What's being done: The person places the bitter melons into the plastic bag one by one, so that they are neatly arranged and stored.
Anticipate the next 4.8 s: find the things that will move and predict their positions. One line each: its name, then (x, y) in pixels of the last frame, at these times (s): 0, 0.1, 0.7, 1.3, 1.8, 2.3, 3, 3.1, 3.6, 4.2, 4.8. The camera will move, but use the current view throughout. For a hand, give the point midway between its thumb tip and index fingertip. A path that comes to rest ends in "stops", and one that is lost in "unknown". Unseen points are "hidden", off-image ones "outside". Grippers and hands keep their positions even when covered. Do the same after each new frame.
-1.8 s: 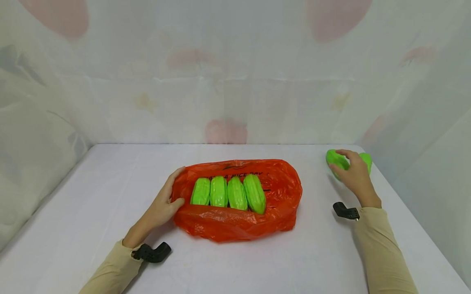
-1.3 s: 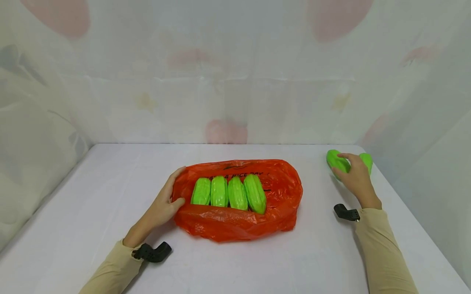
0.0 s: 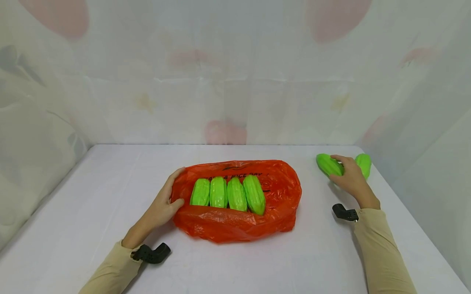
green bitter melon: (330, 167) (330, 167) (329, 167) (326, 172) (325, 171) (322, 167) (316, 165) (315, 164) (311, 163) (305, 163) (298, 164)
right hand: (328, 167) (328, 167) (325, 167) (318, 168) (317, 168) (314, 164) (308, 160) (307, 160) (303, 158) (296, 159) (289, 161)

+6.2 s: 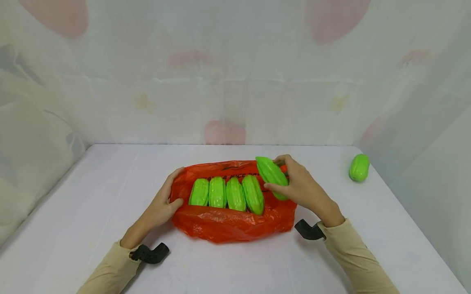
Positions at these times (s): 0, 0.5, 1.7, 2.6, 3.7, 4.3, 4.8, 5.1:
green bitter melon: (272, 177) (267, 183) (268, 186) (270, 189) stops
right hand: (265, 175) (259, 182) (260, 183) (262, 185) (268, 175) (286, 163) (300, 158) (312, 154)

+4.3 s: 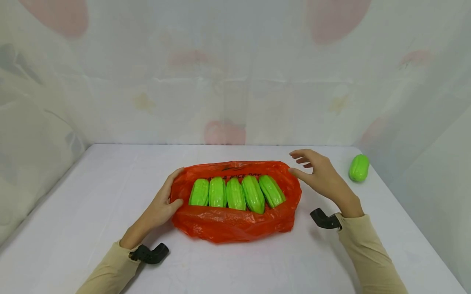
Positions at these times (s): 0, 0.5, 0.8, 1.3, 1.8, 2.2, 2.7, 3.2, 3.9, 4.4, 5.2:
green bitter melon: (359, 168) (359, 168) (359, 168) (359, 168) (359, 168) (359, 168) (359, 168) (358, 167) (353, 167) (351, 168) (343, 169)
right hand: (287, 164) (300, 158) (312, 155) (324, 153) (334, 154) (342, 157) (347, 164) (348, 169) (348, 170) (345, 169) (342, 171)

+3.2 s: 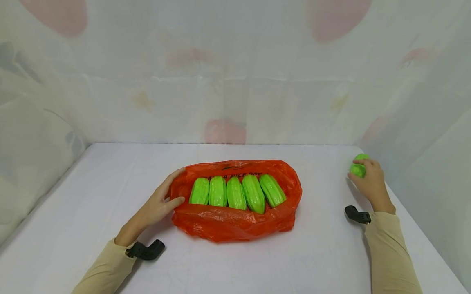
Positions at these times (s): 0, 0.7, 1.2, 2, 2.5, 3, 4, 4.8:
green bitter melon: (359, 167) (355, 166) (353, 167) (345, 168) (342, 171) (340, 170) (328, 161) (315, 156)
right hand: (350, 168) (349, 169) (346, 168) (343, 170) (338, 169) (334, 170) (322, 161) (307, 156)

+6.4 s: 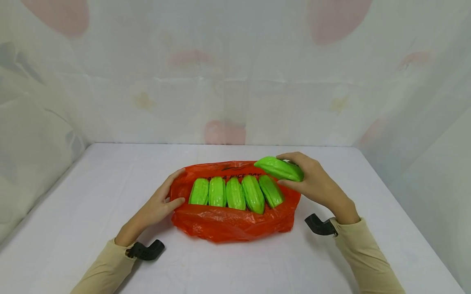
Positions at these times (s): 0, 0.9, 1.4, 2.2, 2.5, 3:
green bitter melon: (280, 169) (259, 186) (250, 198) (248, 209) (248, 213) (251, 215)
right hand: (274, 172) (253, 190) (245, 201) (244, 211) (245, 216) (246, 219)

